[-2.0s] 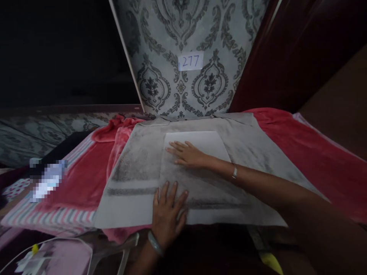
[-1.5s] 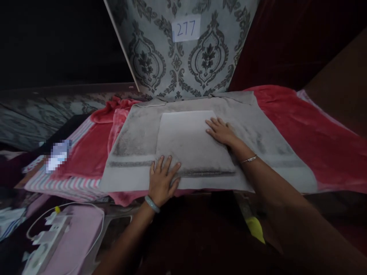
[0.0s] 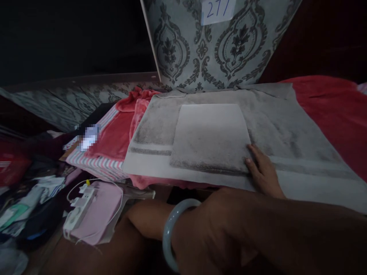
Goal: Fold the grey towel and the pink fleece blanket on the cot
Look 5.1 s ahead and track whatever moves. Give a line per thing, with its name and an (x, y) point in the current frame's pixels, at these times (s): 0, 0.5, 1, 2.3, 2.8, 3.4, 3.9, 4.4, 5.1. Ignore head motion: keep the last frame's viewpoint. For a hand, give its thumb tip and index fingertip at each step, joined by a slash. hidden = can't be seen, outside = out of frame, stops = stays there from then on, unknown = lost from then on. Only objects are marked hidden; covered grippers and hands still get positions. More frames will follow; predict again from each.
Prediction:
small folded grey towel: (211, 137) (211, 137) (212, 135) (203, 153) (215, 132) (212, 145) stops
right hand: (247, 160)/(247, 146) (250, 151)/(247, 144) (244, 145)/(238, 146) (207, 116)/(211, 115) (257, 98)/(248, 102) (241, 123)/(245, 111) (208, 125)/(210, 118) (240, 123)/(245, 116) (240, 154)/(244, 140)

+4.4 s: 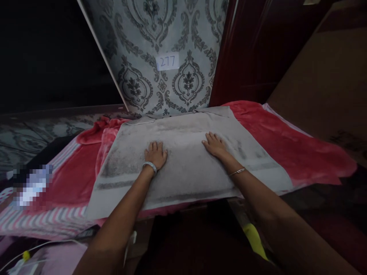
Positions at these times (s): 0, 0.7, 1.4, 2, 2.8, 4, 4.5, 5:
left hand: (165, 150)/(160, 142) (171, 173)/(169, 160) (162, 169)/(157, 157) (165, 174)/(159, 162) (168, 156)/(164, 145) (151, 181)/(144, 170) (143, 183)/(148, 177) (177, 185)/(176, 181)
right hand: (203, 141)/(206, 134) (208, 167)/(209, 154) (154, 154)/(147, 148) (184, 138)/(185, 133) (207, 146)/(208, 137) (198, 196)/(188, 179) (191, 184)/(179, 174) (198, 185)/(191, 174)

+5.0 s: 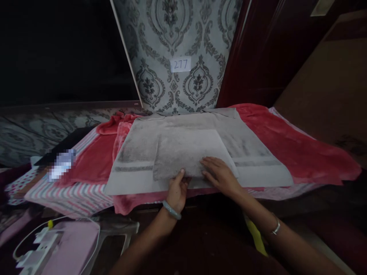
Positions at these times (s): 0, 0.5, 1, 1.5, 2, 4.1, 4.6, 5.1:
small folded grey towel: (192, 153) (191, 155) (193, 160) (193, 162) (193, 160) (217, 133) outside outside
right hand: (204, 171)/(198, 162) (204, 143)/(199, 138) (186, 137)/(187, 134) (187, 138)/(188, 138) (188, 137)/(187, 139) (264, 145)/(254, 134) unknown

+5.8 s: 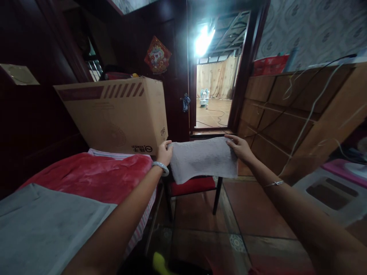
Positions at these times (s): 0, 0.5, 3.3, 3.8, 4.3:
large grey towel with stripe: (43, 228) (43, 228) outside outside outside
left hand: (172, 147)/(172, 142) (189, 161)/(184, 143) unknown
right hand: (225, 141)/(223, 136) (203, 154)/(201, 138) (73, 215)/(85, 211) unknown

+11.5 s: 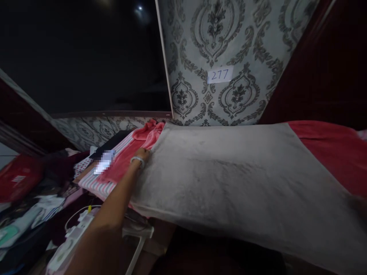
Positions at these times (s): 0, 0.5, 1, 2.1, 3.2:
large grey towel with stripe: (235, 176) (232, 174) (223, 168) (214, 174) (214, 174)
left hand: (150, 150)/(149, 155) (155, 141)/(153, 143) (156, 136)/(156, 139) (207, 160)/(209, 150) unknown

